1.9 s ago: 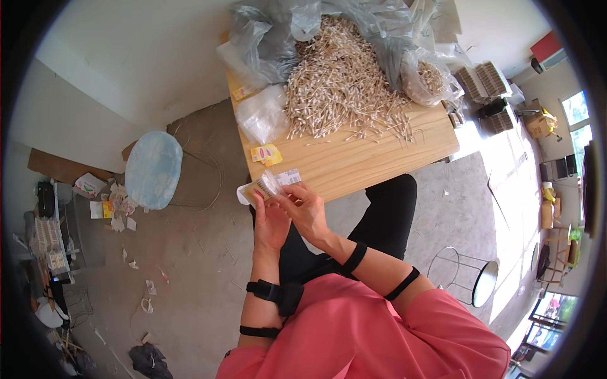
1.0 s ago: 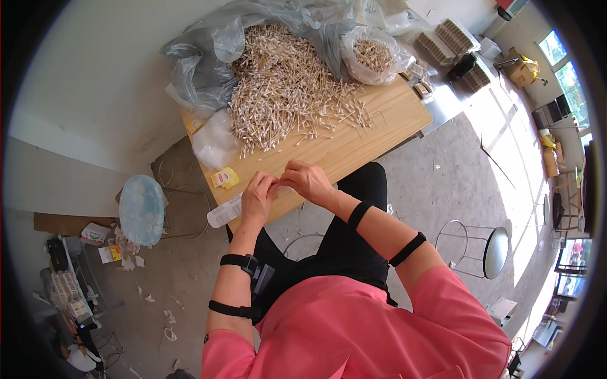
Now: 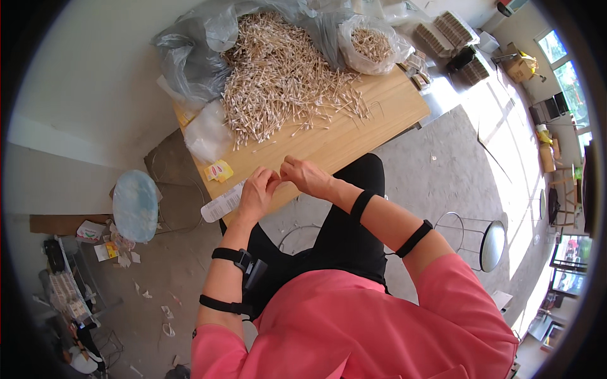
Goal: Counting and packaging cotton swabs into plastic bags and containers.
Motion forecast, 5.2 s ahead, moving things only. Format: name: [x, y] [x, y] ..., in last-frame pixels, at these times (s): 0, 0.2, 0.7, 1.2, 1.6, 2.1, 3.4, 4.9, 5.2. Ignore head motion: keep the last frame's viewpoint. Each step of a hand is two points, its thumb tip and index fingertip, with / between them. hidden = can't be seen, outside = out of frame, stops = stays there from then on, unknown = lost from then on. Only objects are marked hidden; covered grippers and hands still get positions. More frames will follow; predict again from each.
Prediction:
clear packet filled with cotton swabs: [278, 184] [282, 189] [272, 187] [280, 187] [278, 205] [284, 229] [292, 242] [265, 188] [271, 188]
left hand: [278, 182]/[275, 179] [281, 186]/[278, 184] [276, 186]/[274, 182] [278, 188]/[276, 184] [267, 197]/[262, 191] [268, 228]/[261, 222] [280, 239]/[277, 234] [262, 185]/[261, 183] [269, 185]/[268, 184]
right hand: [288, 178]/[287, 175] [286, 182]/[289, 178] [278, 182]/[285, 178] [285, 184]/[289, 180] [293, 188]/[295, 187] [307, 217]/[309, 212] [312, 231]/[312, 224] [275, 185]/[273, 181] [283, 187]/[280, 182]

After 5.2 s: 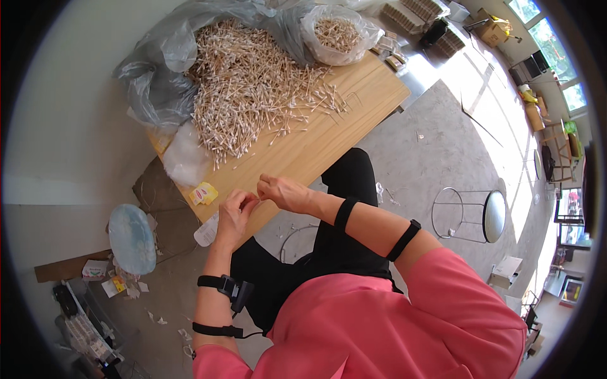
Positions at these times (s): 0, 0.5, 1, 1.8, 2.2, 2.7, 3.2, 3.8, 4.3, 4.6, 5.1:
clear packet filled with cotton swabs: [257, 202] [256, 202] [256, 201] [276, 247] [259, 217] [314, 207] [395, 57] hidden hidden hidden hidden
empty clear plastic bag: hidden hidden hidden hidden hidden hidden hidden hidden [183, 172] [186, 193] [212, 185]
left hand: [255, 200]/[253, 198] [257, 203]/[252, 202] [254, 201]/[250, 194] [281, 247]/[258, 235] [257, 213]/[242, 196] [299, 197]/[296, 198] [283, 223]/[283, 218] [188, 196]/[178, 202] [170, 186]/[168, 189] [168, 209]/[169, 209] [188, 197]/[184, 195]
right hand: [269, 199]/[265, 195] [267, 201]/[263, 195] [267, 196]/[263, 192] [271, 229]/[252, 216] [286, 210]/[286, 208] [322, 194]/[326, 189] [403, 62]/[401, 65] [378, 133]/[372, 131] [358, 182]/[351, 181] [243, 190]/[238, 183] [241, 170]/[241, 172]

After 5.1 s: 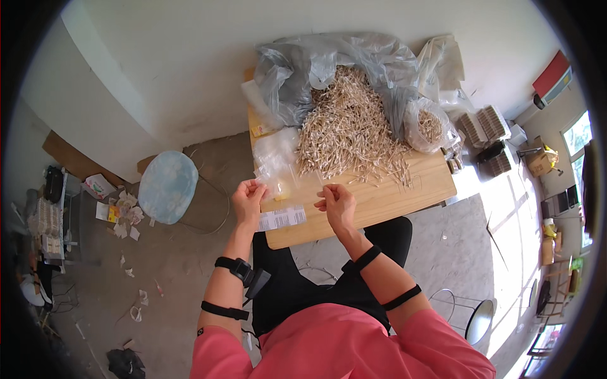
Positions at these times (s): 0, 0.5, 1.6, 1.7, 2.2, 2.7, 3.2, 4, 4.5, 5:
empty clear plastic bag: [292, 187] [315, 213] [278, 244] [275, 243] [281, 236] [281, 207] [309, 197] [287, 235] [284, 286] [279, 248]
left hand: [265, 184]/[261, 180] [259, 173]/[251, 165] [277, 259]/[262, 249] [280, 259]/[270, 249] [280, 254]/[282, 253] [279, 255]/[275, 256] [246, 220]/[241, 215] [287, 237]/[293, 229] [286, 279]/[285, 276] [282, 253]/[273, 251]
right hand: [324, 188]/[321, 190] [334, 216]/[330, 215] [283, 246]/[289, 248] [280, 245]/[288, 248] [281, 245]/[287, 248] [285, 239]/[287, 237] [309, 222]/[310, 217] [303, 247]/[301, 243] [288, 275]/[286, 272] [288, 249]/[291, 247]

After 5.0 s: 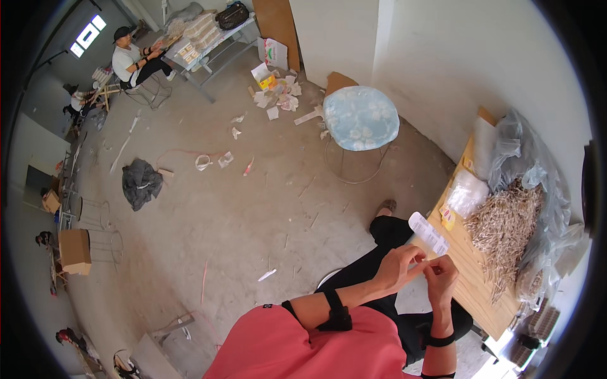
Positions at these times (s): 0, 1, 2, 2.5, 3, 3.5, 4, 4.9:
empty clear plastic bag: [423, 259] [414, 227] [406, 205] [414, 208] [427, 233] [430, 235] [431, 237] [422, 233]
left hand: [425, 266]/[420, 257] [407, 240]/[406, 229] [406, 230]/[408, 224] [403, 233]/[421, 214] [398, 224]/[420, 216] [407, 237]/[426, 223] [407, 237]/[425, 227] [412, 225]/[417, 212]
right hand: [424, 265]/[428, 266] [416, 235]/[420, 229] [414, 213]/[422, 200] [420, 226]/[423, 215] [422, 241]/[423, 236] [425, 267]/[426, 262] [421, 276]/[423, 272] [414, 272]/[415, 268]

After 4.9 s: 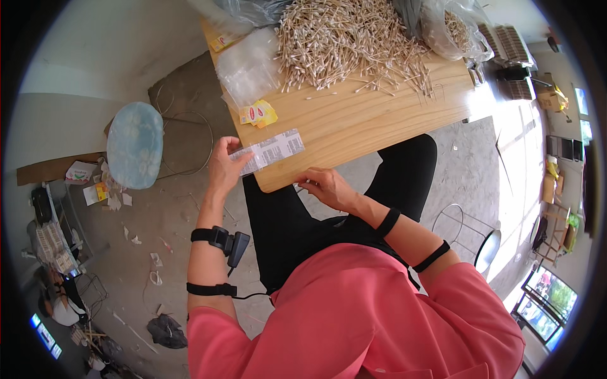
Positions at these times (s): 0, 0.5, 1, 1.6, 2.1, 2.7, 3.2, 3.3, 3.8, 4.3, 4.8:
small bunch of cotton swabs: hidden hidden hidden [326, 129] [332, 140] [327, 140] [329, 140] [330, 140] stops
left hand: [252, 155]/[240, 141] [262, 168]/[260, 142] [305, 156]/[304, 136] [327, 144]/[326, 138] [322, 147]/[326, 136] [326, 147]/[325, 134] [331, 146]/[330, 139] stops
right hand: [304, 185]/[301, 181] [309, 185]/[305, 180] [327, 106]/[329, 101] [342, 123]/[342, 120] [336, 114]/[336, 108] [338, 135]/[337, 129] [337, 109]/[340, 107] [339, 103]/[342, 101] [347, 106]/[351, 106] [352, 103]/[358, 102] [345, 132]/[344, 124]

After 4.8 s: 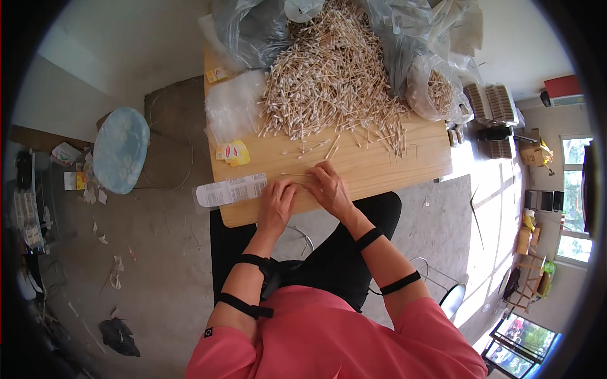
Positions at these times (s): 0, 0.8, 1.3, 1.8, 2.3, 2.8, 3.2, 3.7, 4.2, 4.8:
wooden cotton swab: hidden hidden hidden [326, 159] [327, 162] [323, 165] [313, 164] [316, 163] [317, 164] [312, 166]
left hand: [295, 196]/[296, 188] [288, 199]/[284, 170] [292, 196]/[286, 165] [292, 194]/[290, 172] [293, 194]/[292, 176] unknown
right hand: [311, 181]/[310, 173] [302, 181]/[304, 172] [305, 179]/[306, 173] [332, 154]/[329, 148] [337, 163]/[341, 151] [325, 171]/[335, 153] [324, 167]/[330, 159] [327, 165]/[328, 157] [328, 165]/[331, 159] [323, 167]/[326, 159]

